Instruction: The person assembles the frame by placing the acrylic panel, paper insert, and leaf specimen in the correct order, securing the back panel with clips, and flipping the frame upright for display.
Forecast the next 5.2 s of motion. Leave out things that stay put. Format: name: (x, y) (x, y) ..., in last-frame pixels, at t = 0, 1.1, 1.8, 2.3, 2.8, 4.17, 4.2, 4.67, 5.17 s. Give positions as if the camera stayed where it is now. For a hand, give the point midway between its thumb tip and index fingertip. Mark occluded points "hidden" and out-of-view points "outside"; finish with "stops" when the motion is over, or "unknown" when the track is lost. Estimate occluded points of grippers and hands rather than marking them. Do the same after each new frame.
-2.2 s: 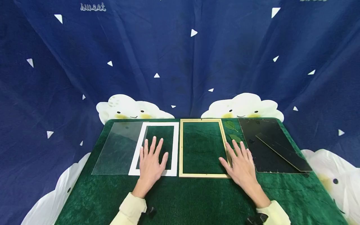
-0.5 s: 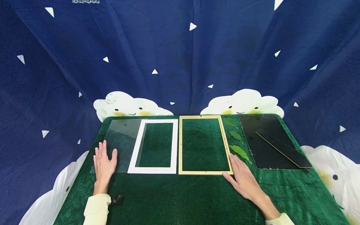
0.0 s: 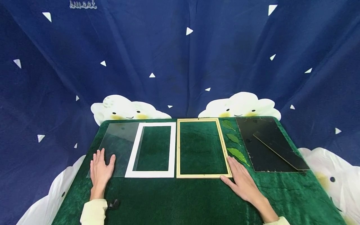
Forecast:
left hand: (109, 152) (107, 155) (105, 157) stops

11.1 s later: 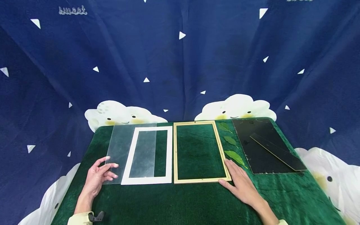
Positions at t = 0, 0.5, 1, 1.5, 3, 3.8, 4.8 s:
clear acrylic panel: (132, 153) (138, 149) (145, 144) (153, 142) (180, 146) (193, 148) (198, 148)
left hand: (112, 161) (119, 159) (124, 154) (133, 151) (162, 153) (173, 155) (180, 154)

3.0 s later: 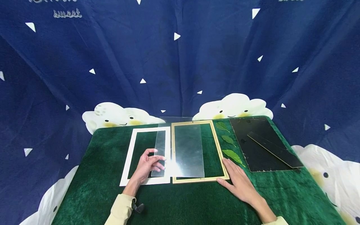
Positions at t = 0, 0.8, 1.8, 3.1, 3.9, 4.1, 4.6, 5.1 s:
clear acrylic panel: (178, 146) (191, 148) (196, 147) stops
left hand: (160, 154) (172, 155) (178, 154) (178, 158) stops

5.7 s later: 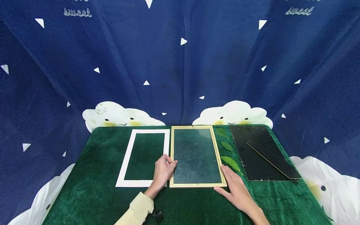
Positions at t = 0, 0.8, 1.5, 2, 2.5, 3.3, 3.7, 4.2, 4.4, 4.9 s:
left hand: (176, 162) (176, 162) (176, 161) (170, 158) (155, 155) (139, 153) (136, 156) (131, 156) (130, 156) (127, 155)

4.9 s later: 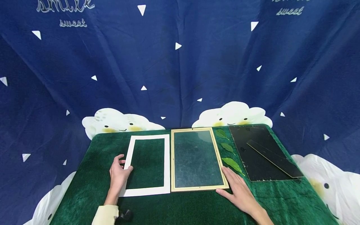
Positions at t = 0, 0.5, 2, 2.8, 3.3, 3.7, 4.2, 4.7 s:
white paper mat insert: (146, 163) (146, 163) (147, 161) (147, 160) (147, 159) (147, 159) (148, 159) (153, 160)

